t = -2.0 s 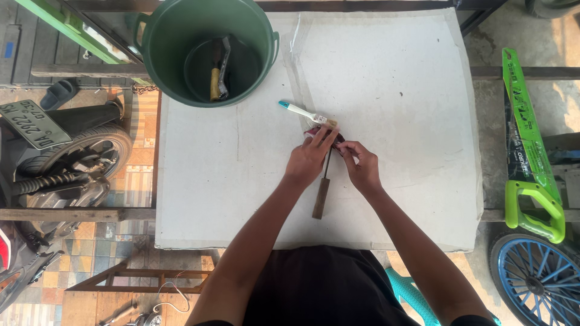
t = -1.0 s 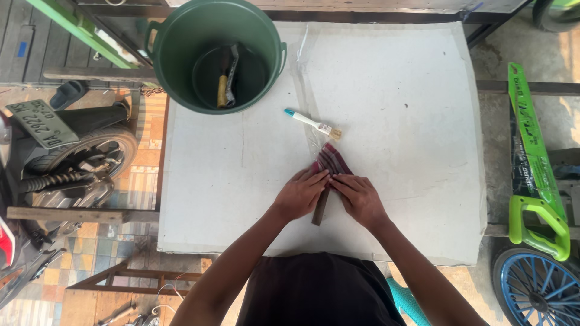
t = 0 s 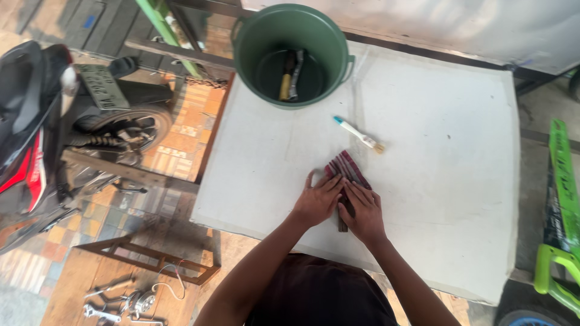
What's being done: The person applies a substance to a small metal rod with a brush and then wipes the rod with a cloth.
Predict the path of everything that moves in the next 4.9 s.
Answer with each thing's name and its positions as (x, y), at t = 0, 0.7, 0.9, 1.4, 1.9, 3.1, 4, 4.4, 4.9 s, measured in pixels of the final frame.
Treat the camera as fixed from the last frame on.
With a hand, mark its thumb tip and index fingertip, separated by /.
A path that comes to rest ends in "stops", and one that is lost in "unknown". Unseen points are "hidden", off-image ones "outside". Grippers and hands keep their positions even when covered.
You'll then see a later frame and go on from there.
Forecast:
red striped cloth: (346, 170) (348, 168) (349, 167) (352, 165) (352, 163) (350, 154) (338, 170) (332, 165) (323, 157)
metal rod with brown wooden handle: (343, 206) (345, 203) (345, 199) (343, 196) (343, 196) (343, 190) (341, 200) (341, 207) (339, 193)
left hand: (337, 197)/(342, 178) (338, 199)/(343, 179) (339, 202)/(344, 184) (336, 191)/(348, 183) (338, 188)/(349, 183) (335, 175)/(348, 166) (338, 197)/(348, 186) (340, 198)/(346, 190) (335, 183)/(344, 170)
right hand: (339, 205)/(344, 185) (340, 209)/(355, 185) (342, 207)/(358, 195) (335, 209)/(350, 201) (336, 207)/(349, 202) (338, 204)/(350, 202) (333, 207)/(348, 190) (334, 207)/(344, 196) (335, 203)/(347, 201)

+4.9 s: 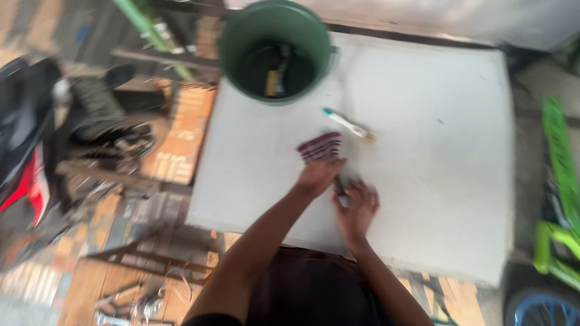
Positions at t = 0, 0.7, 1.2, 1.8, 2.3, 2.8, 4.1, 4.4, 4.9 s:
red striped cloth: (321, 149) (345, 160) (341, 155) (345, 163) (344, 166) (345, 154) (337, 168) (337, 166) (339, 158)
metal rod with brown wooden handle: (338, 184) (339, 177) (340, 178) (329, 137) (327, 143) (340, 179) (320, 144) (322, 147) (340, 179)
left hand: (334, 174)/(342, 160) (334, 171)/(343, 154) (341, 171)/(344, 164) (337, 183)/(346, 177) (337, 195)/(346, 190) (331, 173)/(344, 167) (335, 196)/(345, 189) (333, 190)/(347, 183) (331, 177)/(339, 168)

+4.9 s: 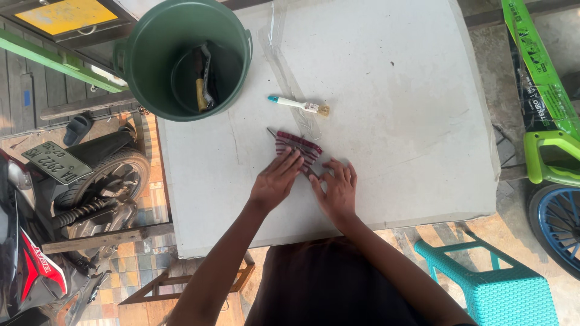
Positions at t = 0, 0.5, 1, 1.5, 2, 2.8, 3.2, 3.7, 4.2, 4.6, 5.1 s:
red striped cloth: (297, 150) (301, 154) (294, 144) (304, 146) (290, 127) (296, 145) (305, 152) (289, 126) stops
left hand: (296, 172)/(301, 160) (294, 177)/(299, 152) (277, 158)/(285, 136) (287, 168)/(299, 152) (270, 143)/(277, 130) (288, 163)/(291, 150) (297, 172)/(301, 159) (283, 152)/(288, 138) (289, 156)/(291, 134) (297, 161)/(302, 154) (287, 153)/(292, 146)
right hand: (313, 178)/(321, 183) (305, 183)/(317, 170) (309, 181)/(326, 164) (310, 181)/(321, 174) (313, 184)/(323, 178) (314, 184)/(325, 180) stops

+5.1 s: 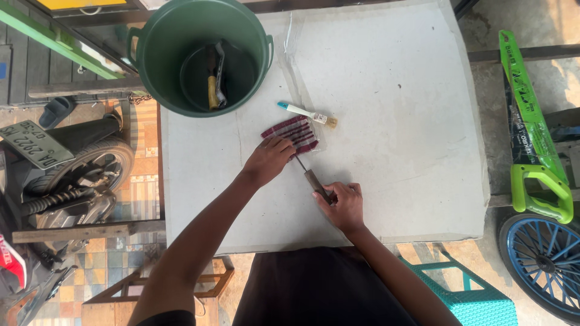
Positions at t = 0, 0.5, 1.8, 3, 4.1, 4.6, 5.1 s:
red striped cloth: (292, 135) (292, 138) (300, 148) (293, 142) (263, 133) (284, 155) (309, 156)
metal rod with brown wooden handle: (308, 173) (308, 171) (308, 172) (308, 172) (313, 161) (310, 159) (318, 179)
left hand: (288, 157)/(293, 150) (280, 155)/(290, 148) (293, 169)/(304, 161) (297, 165)/(302, 161) (269, 147)/(272, 143) (299, 172)/(296, 158) (308, 174)/(315, 162)
right hand: (315, 194)/(325, 191) (315, 194)/(325, 191) (314, 194)/(326, 190) (316, 195)/(326, 191) (312, 185)/(325, 183) (309, 193)/(323, 172) (313, 190)/(322, 182)

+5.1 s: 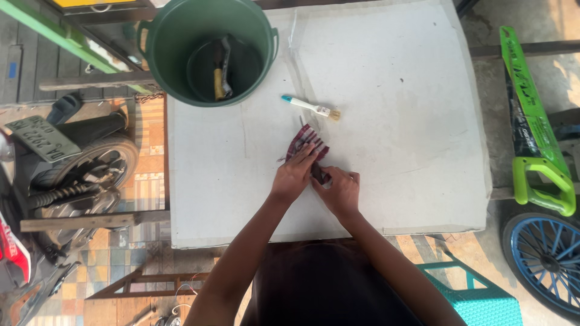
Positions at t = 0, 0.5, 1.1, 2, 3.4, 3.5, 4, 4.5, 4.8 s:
red striped cloth: (307, 147) (309, 159) (306, 160) (304, 134) (309, 156) (298, 133) (304, 151) (289, 137) (298, 155)
metal rod with brown wooden handle: (316, 169) (302, 144) (303, 141) (303, 147) (298, 144) (299, 147) (293, 139) (299, 155) (292, 144)
left hand: (307, 164)/(314, 152) (309, 180)/(319, 170) (307, 180)/(316, 171) (291, 132)/(297, 120) (297, 163)/(304, 153) (278, 141)/(284, 131) (303, 177)/(312, 166) (286, 155)/(293, 142) (298, 178)/(305, 168)

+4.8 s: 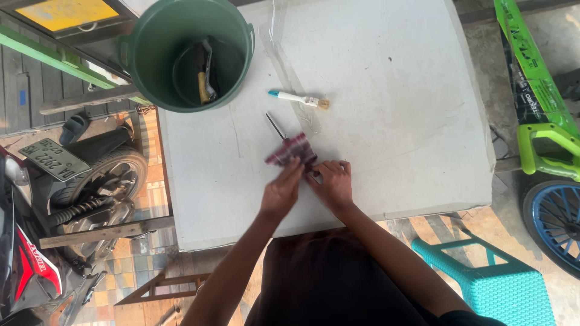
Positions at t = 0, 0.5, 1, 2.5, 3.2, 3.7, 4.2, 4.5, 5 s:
red striped cloth: (292, 151) (285, 140) (299, 166) (281, 137) (294, 158) (285, 175) (258, 174) (279, 185) (279, 185)
metal rod with brown wooden handle: (285, 140) (295, 155) (287, 144) (293, 149) (291, 143) (289, 159) (295, 137) (208, 118) hidden
left hand: (294, 174)/(300, 164) (287, 154)/(291, 143) (304, 188)/(309, 178) (285, 154)/(287, 142) (295, 172)/(301, 163) (286, 193)/(295, 184) (268, 173)/(264, 167) (221, 140)/(206, 122) (192, 146)/(185, 126)
right hand: (305, 176)/(313, 172) (303, 176)/(313, 173) (309, 177)/(315, 175) (305, 179)/(314, 175) (306, 179)/(314, 176) (314, 186)/(322, 179) (323, 169)/(329, 168) (235, 145)/(243, 136) (197, 128)/(195, 102)

